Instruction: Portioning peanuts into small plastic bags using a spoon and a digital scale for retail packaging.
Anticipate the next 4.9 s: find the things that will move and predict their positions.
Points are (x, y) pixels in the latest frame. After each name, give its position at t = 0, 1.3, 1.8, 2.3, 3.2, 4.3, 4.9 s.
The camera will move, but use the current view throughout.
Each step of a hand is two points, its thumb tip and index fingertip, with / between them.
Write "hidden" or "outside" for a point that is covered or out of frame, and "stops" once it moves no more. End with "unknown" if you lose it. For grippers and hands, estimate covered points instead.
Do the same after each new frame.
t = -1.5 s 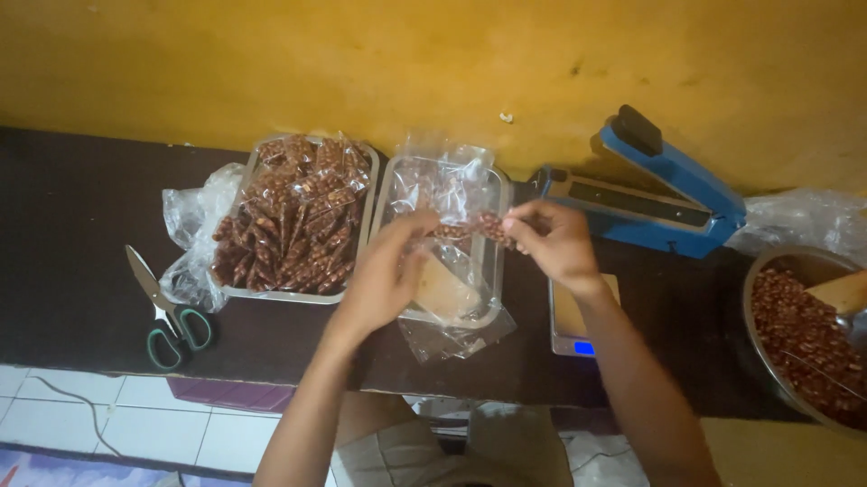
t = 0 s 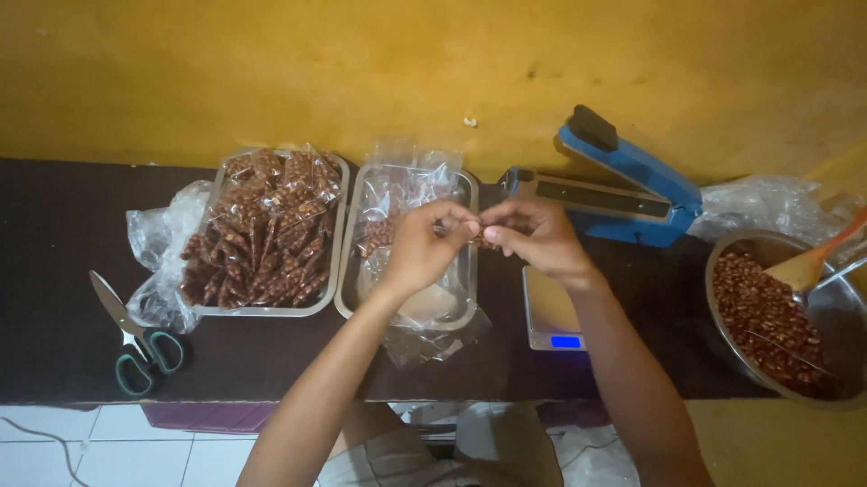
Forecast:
small clear bag of peanuts: (481, 234) (477, 217) (448, 227) (445, 234) (474, 223) (479, 213) (528, 255)
clear pack of empty plastic bags with tan card: (428, 306) (395, 254) (349, 215) (287, 205) (322, 165) (320, 205) (320, 205)
left hand: (479, 224)/(479, 218) (357, 250)/(362, 245) (347, 245)/(358, 244) (328, 248)/(323, 233) (336, 170)/(330, 154) (400, 217)/(393, 206) (519, 250)/(522, 242)
right hand: (484, 232)/(478, 214) (489, 217)/(486, 211) (444, 227)/(443, 229) (454, 232)/(453, 226) (473, 220)/(473, 215) (490, 217)/(487, 212) (534, 242)/(531, 234)

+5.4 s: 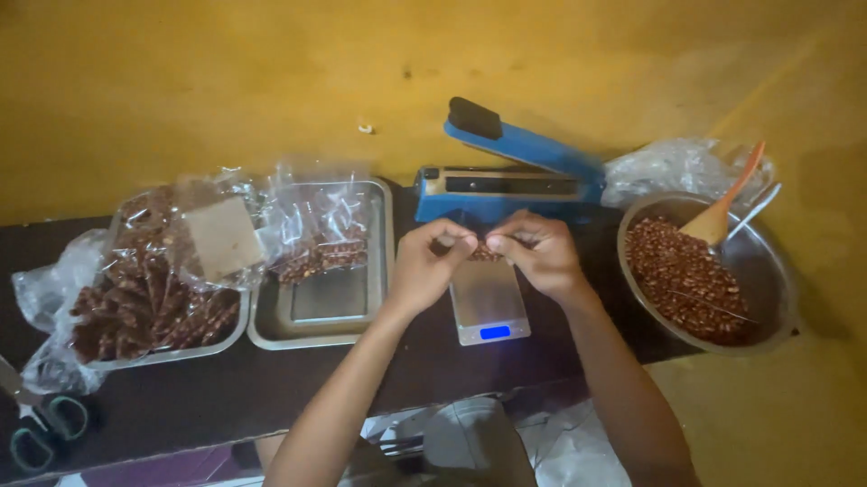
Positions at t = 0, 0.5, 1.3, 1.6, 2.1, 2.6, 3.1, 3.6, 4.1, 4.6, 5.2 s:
small clear bag of peanuts: (484, 250) (473, 238) (392, 240) (386, 214) (384, 212) stops
left hand: (470, 239)/(477, 235) (466, 235)/(466, 227) (370, 221)/(351, 196) (368, 244)/(361, 237) (382, 268)/(381, 255) (376, 262)/(381, 252) (375, 261)/(379, 250) (374, 259)/(376, 249) (475, 290)/(477, 283) (555, 303)/(557, 291) (458, 293)/(459, 281)
right hand: (489, 240)/(488, 236) (487, 232)/(483, 227) (402, 235)/(396, 230) (387, 208)/(390, 199) (388, 200)/(389, 184) (384, 210)/(398, 167) (376, 213)/(387, 174) (397, 237)/(404, 196) (525, 307)/(518, 282) (549, 323)/(541, 308) (496, 330)/(482, 310)

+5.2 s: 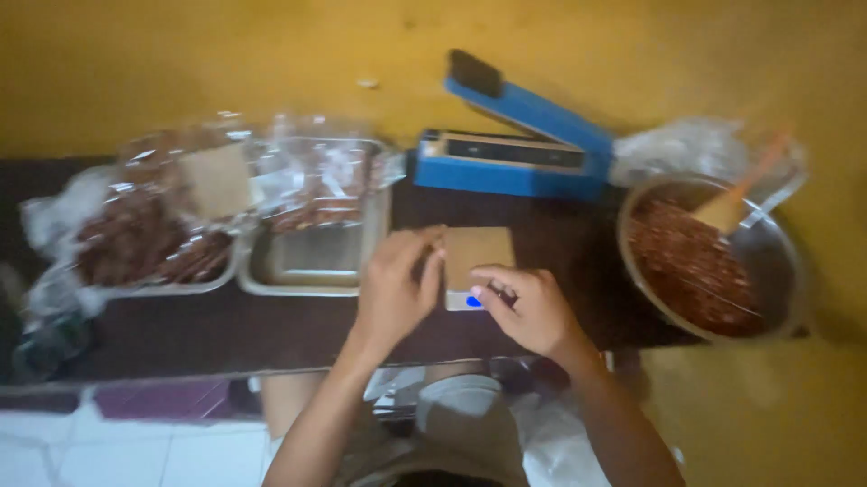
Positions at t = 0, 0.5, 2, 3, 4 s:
clear pack of empty plastic bags with tan card: (218, 181) (215, 175) (376, 213) (329, 217) (224, 181)
left hand: (444, 251)/(446, 239) (239, 231)/(240, 221) (339, 264)/(329, 274) (283, 261)/(286, 262) (396, 254)/(366, 197)
right hand: (482, 294)/(470, 274) (323, 235)/(318, 223) (408, 198)/(412, 193) (395, 180)/(397, 177) (450, 216)/(450, 211)

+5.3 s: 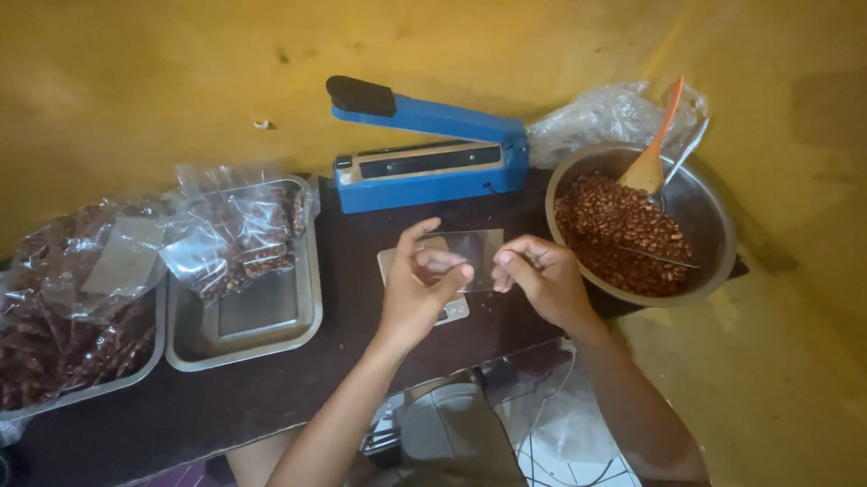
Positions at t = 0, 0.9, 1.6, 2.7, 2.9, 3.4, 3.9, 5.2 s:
small clear plastic bag: (463, 260) (498, 274) (553, 261) (638, 203) (632, 204) (616, 207) stops
long metal spoon: (654, 256) (654, 256) (654, 256) (631, 249) (632, 246) (639, 242) (672, 225) (693, 218)
left hand: (467, 273)/(437, 223) (493, 282)/(472, 229) (558, 278)/(556, 277) (622, 204)/(625, 192) (614, 209)/(614, 198) (600, 208)/(599, 199) (600, 212)/(600, 201) (610, 214)/(605, 205)
right hand: (501, 254)/(496, 263) (503, 273)/(492, 270) (538, 272)/(536, 266) (635, 248)/(647, 249) (640, 239)/(654, 245) (651, 242)/(655, 236) (695, 232)/(711, 226) (708, 221)/(732, 224)

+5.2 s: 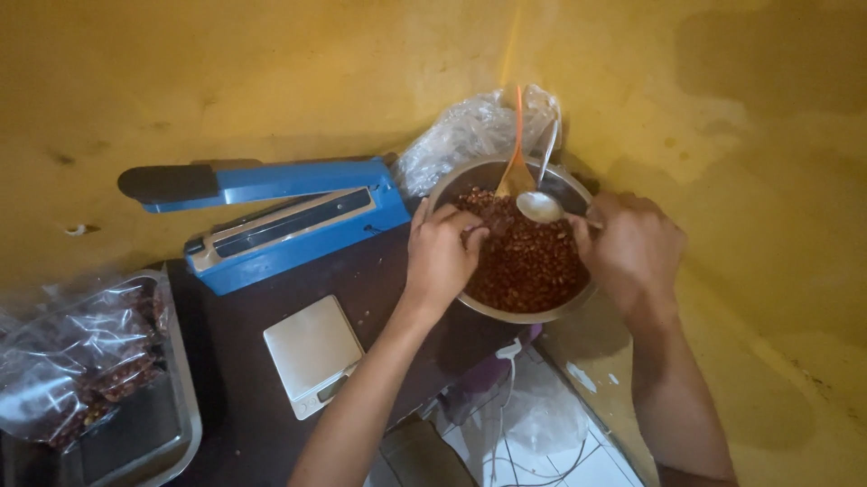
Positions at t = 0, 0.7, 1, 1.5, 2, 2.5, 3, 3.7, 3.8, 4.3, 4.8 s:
small clear plastic bag: (492, 226) (474, 250) (371, 285) (311, 302) (328, 301) (324, 309) (323, 306) (314, 324) (319, 320) (348, 321) (348, 321)
long metal spoon: (569, 216) (532, 245) (519, 255) stops
left hand: (487, 233)/(480, 226) (467, 245)/(456, 234) (321, 308)/(317, 259) (285, 346)/(274, 310) (282, 337)/(270, 302) (271, 336)/(266, 308) (281, 341)/(271, 309) (262, 359)/(268, 325) (262, 362)/(270, 334) (268, 357)/(281, 340) (304, 346)/(316, 331)
right hand: (572, 224)/(595, 221) (468, 233)/(471, 225) (376, 271)/(375, 274) (313, 309)/(314, 310) (312, 317)/(316, 316) (319, 340)/(314, 326) (303, 337)/(296, 333) (297, 337)/(296, 341) (311, 334)/(313, 339) (369, 330)/(367, 302) (384, 320)/(381, 308)

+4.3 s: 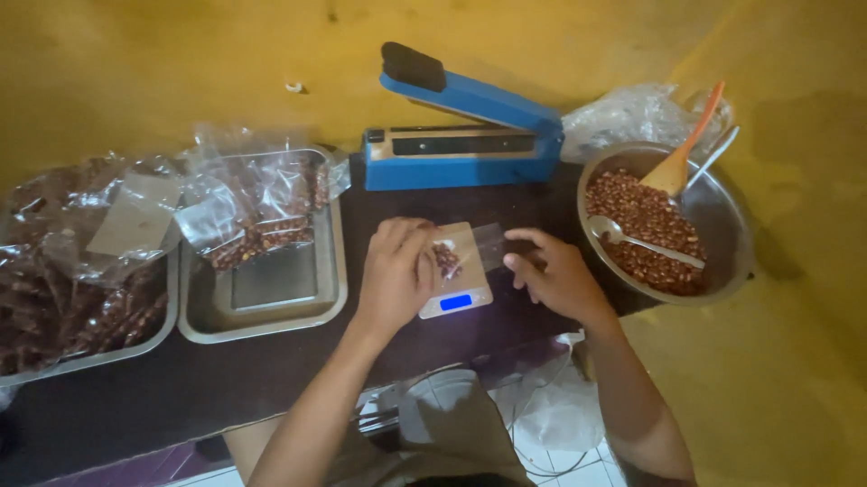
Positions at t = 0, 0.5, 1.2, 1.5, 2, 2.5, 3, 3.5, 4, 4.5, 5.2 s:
small clear plastic bag: (463, 253) (463, 253) (463, 253) (463, 253) (463, 253) (461, 232) (460, 241) (468, 247) stops
long metal spoon: (641, 243) (641, 243) (641, 243) (641, 243) (641, 243) (641, 243) (641, 243) (641, 243) (637, 241) (664, 239) (650, 235)
left hand: (422, 251)/(439, 239) (464, 250)/(479, 240) (450, 215)/(474, 204) (451, 222)/(473, 210) (430, 231)/(453, 218) (414, 223)/(443, 206) (413, 224)/(438, 202) (425, 228)/(453, 204) (607, 216)/(630, 199) (607, 223)/(627, 201) (612, 228)/(627, 213)
right hand: (511, 258)/(508, 235) (508, 258)/(507, 247) (519, 289)/(510, 246) (512, 246)/(518, 206) (514, 236)/(512, 237) (474, 230)/(465, 228) (486, 226)/(482, 227) (530, 259)/(534, 244) (640, 247)/(640, 238) (666, 234)/(652, 239) (659, 231)/(643, 236)

